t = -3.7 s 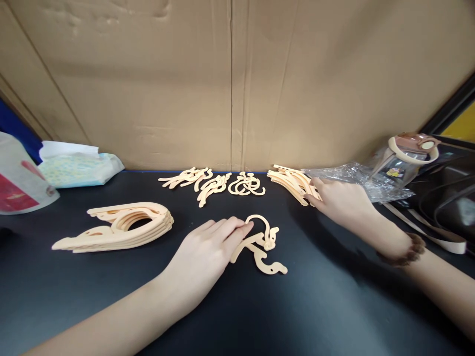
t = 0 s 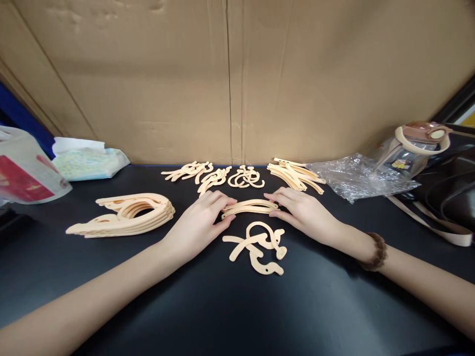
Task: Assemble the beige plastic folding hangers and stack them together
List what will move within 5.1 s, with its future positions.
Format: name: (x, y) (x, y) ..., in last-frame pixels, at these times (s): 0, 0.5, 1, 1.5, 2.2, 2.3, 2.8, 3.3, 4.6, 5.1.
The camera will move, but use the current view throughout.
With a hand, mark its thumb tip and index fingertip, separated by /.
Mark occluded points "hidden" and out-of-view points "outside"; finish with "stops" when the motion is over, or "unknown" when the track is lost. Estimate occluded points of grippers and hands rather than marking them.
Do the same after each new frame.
curved beige hanger arm: (251, 203) (253, 200) (253, 202) (252, 201) (253, 201) (253, 201) (252, 202) (252, 203) (255, 204) (260, 209)
right hand: (270, 214)/(264, 199) (274, 210)/(266, 199) (273, 211)/(268, 206) (274, 227)/(265, 202) (272, 215)/(272, 206) (272, 213)/(273, 207) (273, 210)/(271, 207) (270, 213)/(276, 210) (270, 210)/(278, 209) (268, 214)/(292, 213)

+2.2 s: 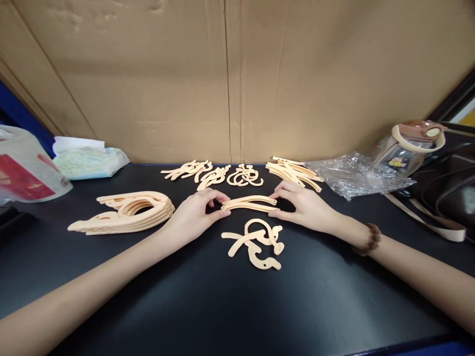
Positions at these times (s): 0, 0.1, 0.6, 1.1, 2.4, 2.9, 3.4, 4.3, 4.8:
curved beige hanger arm: (249, 206) (250, 206) (249, 204) (247, 206) (248, 207) (244, 211) (240, 211) (273, 183) (269, 207)
curved beige hanger arm: (251, 199) (251, 199) (250, 199) (250, 200) (253, 201) (257, 206) (259, 206) (260, 199) (265, 192)
left hand: (232, 210)/(230, 205) (232, 211)/(230, 204) (232, 210)/(230, 204) (228, 208)/(232, 202) (230, 214)/(235, 205) (227, 216)/(240, 205) (223, 219)/(244, 207) (229, 213)/(237, 205) (232, 214)/(241, 206)
right hand: (270, 212)/(270, 204) (270, 210)/(271, 204) (270, 207)/(269, 205) (267, 210)/(274, 207) (268, 207)/(275, 206) (266, 211)/(290, 210) (266, 212)/(273, 208) (271, 201)/(275, 202) (275, 198)/(275, 196)

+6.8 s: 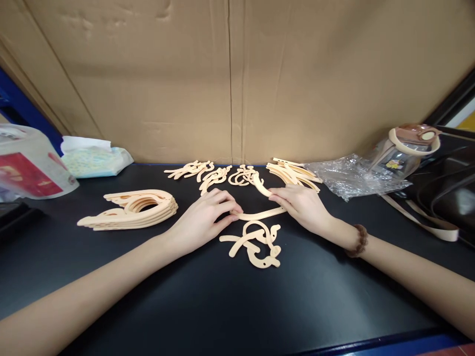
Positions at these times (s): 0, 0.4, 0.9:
curved beige hanger arm: (263, 191) (257, 203) (253, 207)
left hand: (239, 216)/(242, 218) (238, 215)/(241, 200) (236, 213)/(239, 206)
right hand: (272, 197)/(268, 196) (269, 205)/(262, 203) (268, 206)/(265, 201)

